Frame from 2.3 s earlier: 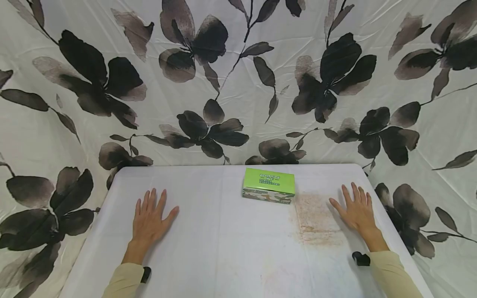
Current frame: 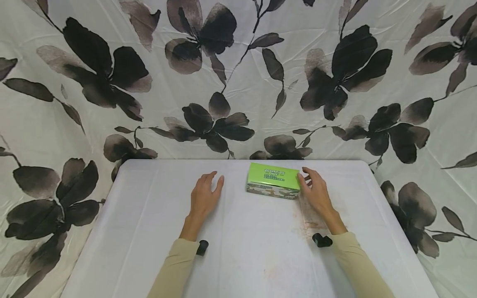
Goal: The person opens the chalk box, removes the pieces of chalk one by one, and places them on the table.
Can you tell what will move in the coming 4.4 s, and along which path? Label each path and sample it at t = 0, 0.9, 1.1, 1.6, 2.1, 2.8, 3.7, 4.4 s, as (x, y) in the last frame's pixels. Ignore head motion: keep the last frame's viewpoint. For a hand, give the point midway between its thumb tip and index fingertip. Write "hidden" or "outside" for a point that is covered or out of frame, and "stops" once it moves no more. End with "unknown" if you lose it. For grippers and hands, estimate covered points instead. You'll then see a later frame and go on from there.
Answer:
green cardboard chalk box: (274, 180) (264, 181) (262, 182) (256, 183) (254, 187) (250, 192) (249, 204) (249, 207)
left hand: (213, 175) (226, 174) (228, 175) (227, 177) (223, 180) (220, 186) (217, 197) (221, 203)
right hand: (292, 171) (278, 172) (275, 172) (271, 173) (268, 176) (265, 182) (264, 193) (256, 195)

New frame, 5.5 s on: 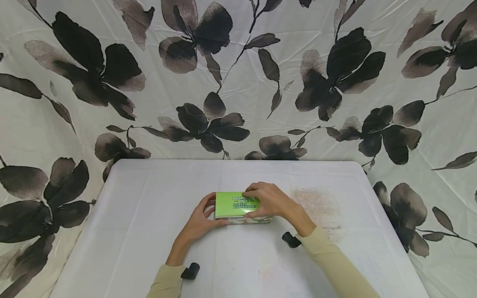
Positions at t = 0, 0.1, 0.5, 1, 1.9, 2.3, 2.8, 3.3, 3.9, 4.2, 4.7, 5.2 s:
right hand: (237, 205) (237, 205) (237, 203) (239, 200) (263, 190) (261, 186) (260, 183) (259, 186) (263, 184) (262, 190) (254, 205) (262, 203)

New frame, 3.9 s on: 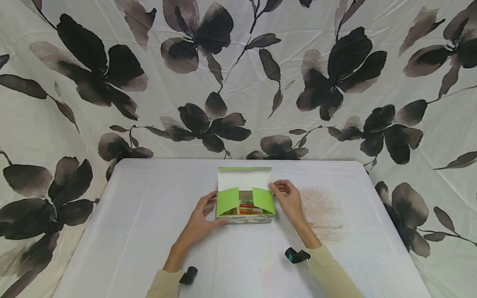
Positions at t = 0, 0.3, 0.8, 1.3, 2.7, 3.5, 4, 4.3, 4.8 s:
left hand: (217, 204) (217, 204) (219, 207) (213, 206) (209, 215) (206, 215) (207, 198) (208, 194) (212, 197)
right hand: (264, 184) (264, 189) (255, 204) (263, 202) (271, 212) (269, 214) (269, 216) (266, 215) (260, 201)

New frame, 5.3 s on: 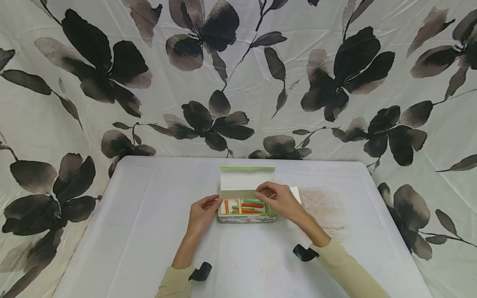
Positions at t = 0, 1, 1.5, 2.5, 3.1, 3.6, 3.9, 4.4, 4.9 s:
yellow chalk stick: (240, 206) (239, 205) (239, 203) (260, 188) (282, 177) (300, 174) (307, 179) (314, 192) (313, 202)
right hand: (248, 194) (231, 205) (232, 206) (252, 184) (274, 174) (292, 171) (300, 176) (307, 187) (305, 198)

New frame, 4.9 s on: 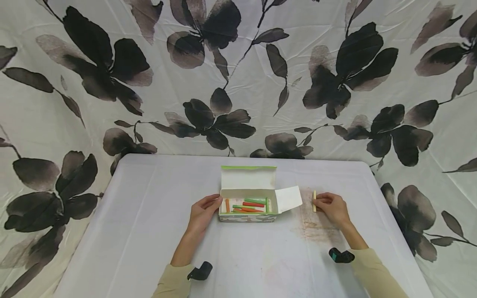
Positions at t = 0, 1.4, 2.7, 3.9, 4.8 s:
orange chalk stick: (250, 209) (250, 209) (250, 209) (253, 205) (277, 184)
right hand: (306, 198) (294, 175) (248, 200) (247, 206) (268, 184)

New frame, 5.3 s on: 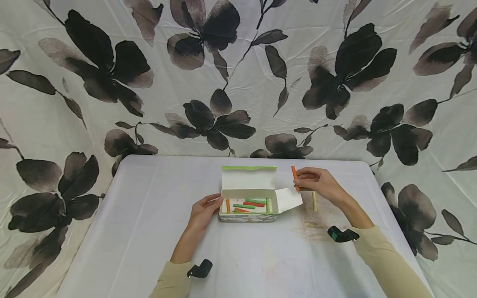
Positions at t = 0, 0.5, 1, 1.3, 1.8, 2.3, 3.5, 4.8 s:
orange chalk stick: (296, 178) (312, 182) (320, 192) (322, 199) (321, 201) stops
right hand: (288, 178) (303, 180) (312, 190) (313, 197) (313, 201) (314, 191) (275, 183) (240, 207)

